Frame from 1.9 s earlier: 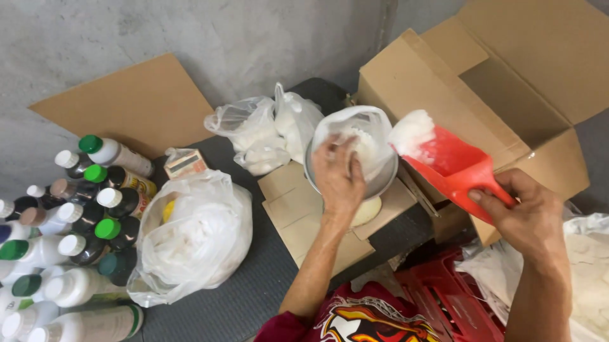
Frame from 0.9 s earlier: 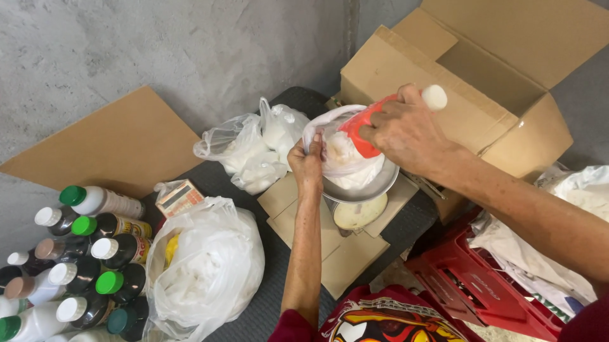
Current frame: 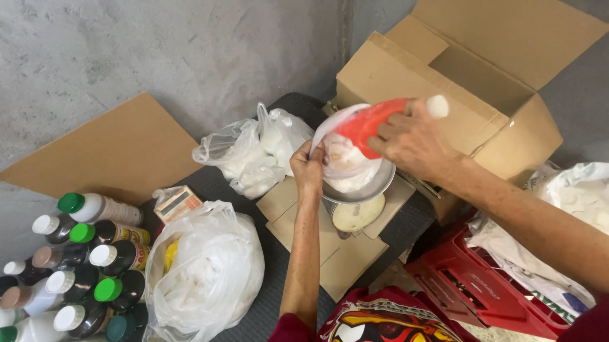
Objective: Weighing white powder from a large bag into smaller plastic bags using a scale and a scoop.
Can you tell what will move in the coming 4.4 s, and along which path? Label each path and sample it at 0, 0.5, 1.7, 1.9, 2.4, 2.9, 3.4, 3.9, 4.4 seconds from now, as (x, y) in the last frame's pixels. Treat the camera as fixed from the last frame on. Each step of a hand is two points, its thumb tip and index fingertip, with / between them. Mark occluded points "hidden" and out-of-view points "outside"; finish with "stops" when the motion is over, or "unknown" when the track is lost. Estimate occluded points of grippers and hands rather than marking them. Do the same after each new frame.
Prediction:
red plastic scoop: (371, 124) (381, 131) (390, 135) (398, 140) (575, 181) outside (594, 260) (558, 229) (578, 234)
left hand: (321, 144)/(327, 139) (322, 144)/(327, 138) (326, 144)/(315, 130) (333, 142)/(312, 124) (459, 154)/(464, 139) (577, 229)/(591, 200) (555, 218)/(560, 178) (542, 220)/(555, 184) (557, 218)/(557, 179)
right hand: (386, 141)/(386, 143) (393, 149)/(390, 150) (412, 144)/(402, 142) (429, 152)/(430, 142) (586, 218)/(602, 210) outside outside (559, 243)/(574, 241) (578, 244)/(595, 242)

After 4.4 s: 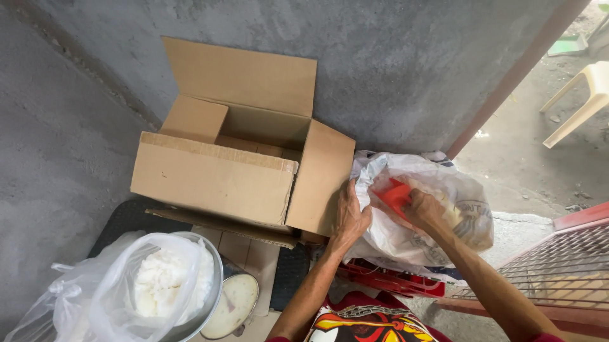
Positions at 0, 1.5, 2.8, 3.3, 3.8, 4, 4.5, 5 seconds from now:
red plastic scoop: (397, 197) (415, 208) (181, 257) (140, 268) (146, 267) (164, 255) (290, 198) (420, 219)
small clear bag of white powder: (159, 284) (159, 284) (159, 284) (164, 272) (161, 274) (161, 271) (150, 283) (150, 283)
left hand: (369, 208)/(351, 177) (351, 186)/(351, 176) outside (130, 295)/(123, 284) (123, 298)/(110, 289) (127, 301)/(108, 294) (182, 277)/(150, 273) (370, 256)/(370, 225)
right hand: (400, 205)/(409, 196) (427, 228)/(438, 221) (212, 258)/(210, 233) (167, 280)/(167, 282) (177, 275)/(175, 280) (191, 258)/(186, 262) (322, 211)/(324, 196) (431, 226)/(441, 224)

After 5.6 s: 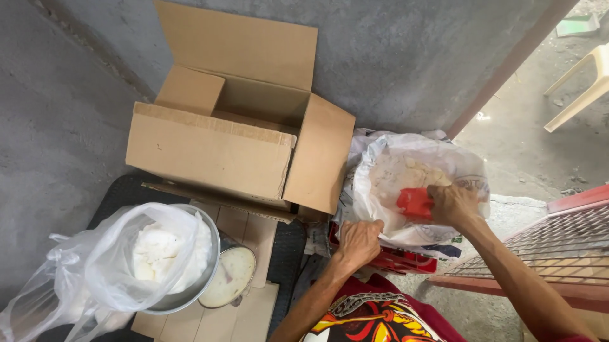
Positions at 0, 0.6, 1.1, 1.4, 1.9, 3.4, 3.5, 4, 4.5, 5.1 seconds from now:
red plastic scoop: (416, 202) (405, 177) (392, 167) (385, 169) (387, 170) (331, 137) (297, 152) (190, 204) (167, 205) (197, 194)
left hand: (368, 231)/(373, 234) (376, 205)/(364, 177) (364, 198)/(346, 165) (361, 197)/(348, 166) (361, 192)/(343, 165) (258, 227)/(254, 212) (200, 256)/(191, 243) (131, 286)/(115, 281) (116, 269)/(104, 259) (125, 277)/(111, 265)
right hand: (427, 207)/(437, 206) (422, 180)/(425, 182) (407, 171)/(403, 167) (395, 172)/(397, 165) (393, 175)/(398, 166) (363, 153)/(369, 143) (316, 169)/(323, 155) (188, 231)/(181, 215) (147, 250)/(148, 250) (193, 219)/(193, 206)

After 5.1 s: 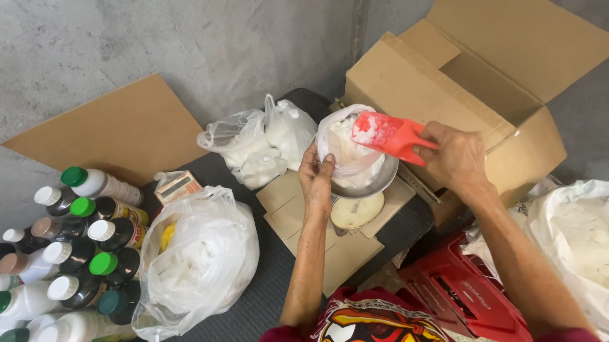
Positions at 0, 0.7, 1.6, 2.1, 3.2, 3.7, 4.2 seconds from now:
red plastic scoop: (395, 137) (429, 147) outside (589, 254) stops
small clear bag of white powder: (350, 149) (348, 150) (353, 151) (353, 151) (353, 151) (339, 156) (342, 153)
left hand: (330, 156)/(323, 142) (331, 159)/(314, 142) (560, 224)/(545, 225) (584, 217)/(585, 221) (343, 134)/(313, 112) (309, 153)/(313, 149) (304, 149)/(308, 141)
right hand: (416, 148)/(424, 138) (452, 163)/(460, 160) outside outside (411, 137)/(406, 126) (357, 124)/(349, 121) (369, 111)/(360, 115)

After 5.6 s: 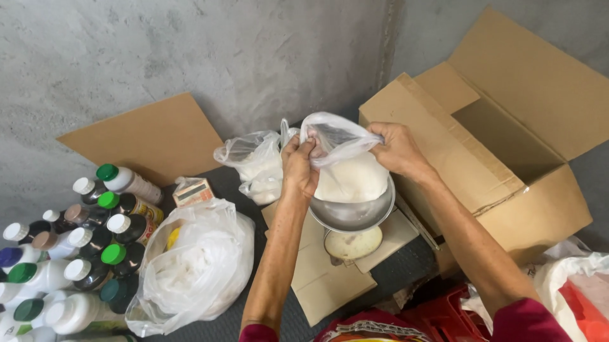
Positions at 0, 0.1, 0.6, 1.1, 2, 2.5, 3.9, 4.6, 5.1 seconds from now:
small clear bag of white powder: (347, 166) (347, 166) (354, 173) (360, 169) (333, 168) (321, 167) (352, 190) (351, 193) (358, 190)
left hand: (311, 141)/(311, 134) (314, 137)/(315, 131) (340, 184)/(318, 131) (356, 161)/(352, 150) (322, 169)/(304, 140) (328, 188)/(314, 164) (369, 180)/(352, 157) (357, 165)/(361, 170) (358, 166)/(360, 158)
right hand: (366, 142)/(365, 142) (362, 145)/(361, 140) (364, 153)/(351, 142) (356, 140)/(356, 100) (348, 154)/(339, 149) (335, 146)/(332, 142) (327, 110)/(327, 129) (349, 108)/(341, 97) (395, 159)/(395, 164)

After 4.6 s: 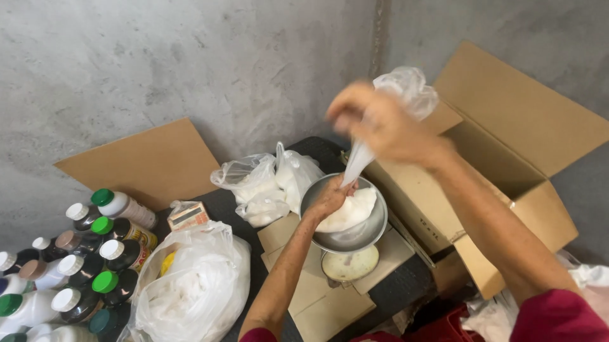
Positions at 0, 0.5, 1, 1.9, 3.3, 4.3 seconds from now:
small clear bag of white powder: (346, 207) (354, 204) (347, 211) (376, 175) (339, 203) (346, 212)
left hand: (353, 180)/(356, 185) (354, 181)/(355, 173) (364, 202)/(365, 191) (379, 151)/(384, 150) (326, 177)/(330, 175) (343, 193)/(344, 190)
right hand: (341, 126)/(334, 116) (389, 174)/(389, 178) (425, 172)/(422, 182) (350, 251)/(350, 269) (362, 180)/(360, 170) (351, 184)/(350, 181)

